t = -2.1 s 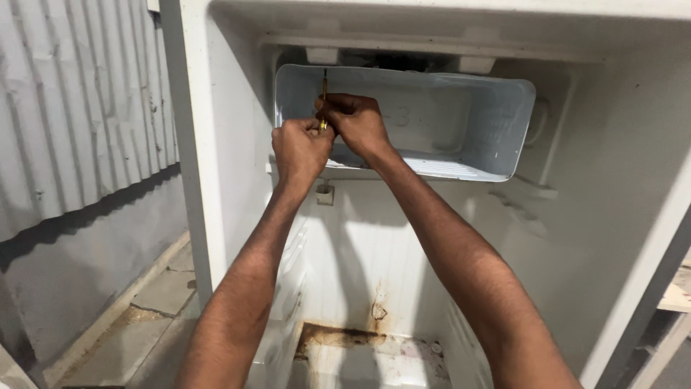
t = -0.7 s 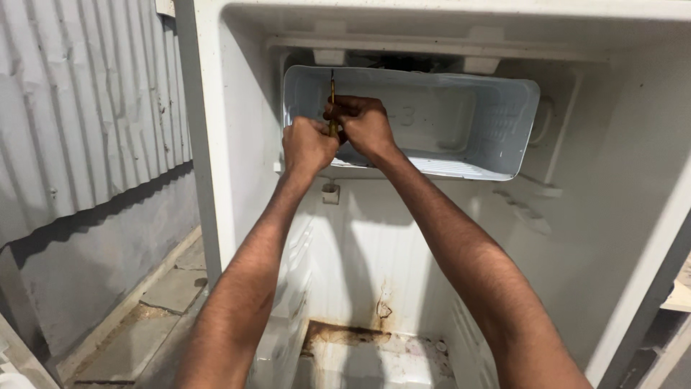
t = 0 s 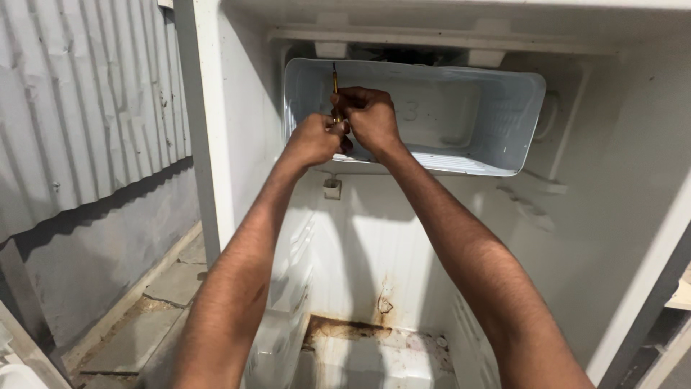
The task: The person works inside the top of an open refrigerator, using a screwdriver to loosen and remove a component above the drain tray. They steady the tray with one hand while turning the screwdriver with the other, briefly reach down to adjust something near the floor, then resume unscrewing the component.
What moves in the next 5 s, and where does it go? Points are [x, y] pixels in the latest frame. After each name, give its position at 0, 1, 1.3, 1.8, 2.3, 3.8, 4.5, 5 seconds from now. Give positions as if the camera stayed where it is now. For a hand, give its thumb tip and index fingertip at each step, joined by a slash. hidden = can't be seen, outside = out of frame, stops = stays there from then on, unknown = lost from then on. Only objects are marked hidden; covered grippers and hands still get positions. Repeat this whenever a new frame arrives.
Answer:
left hand: [342, 125]/[344, 138] [341, 121]/[339, 134] [332, 124]/[330, 129] [338, 117]/[342, 132] [340, 116]/[340, 130] [337, 129]/[329, 127] [340, 112]/[346, 132] [342, 118]/[341, 133]

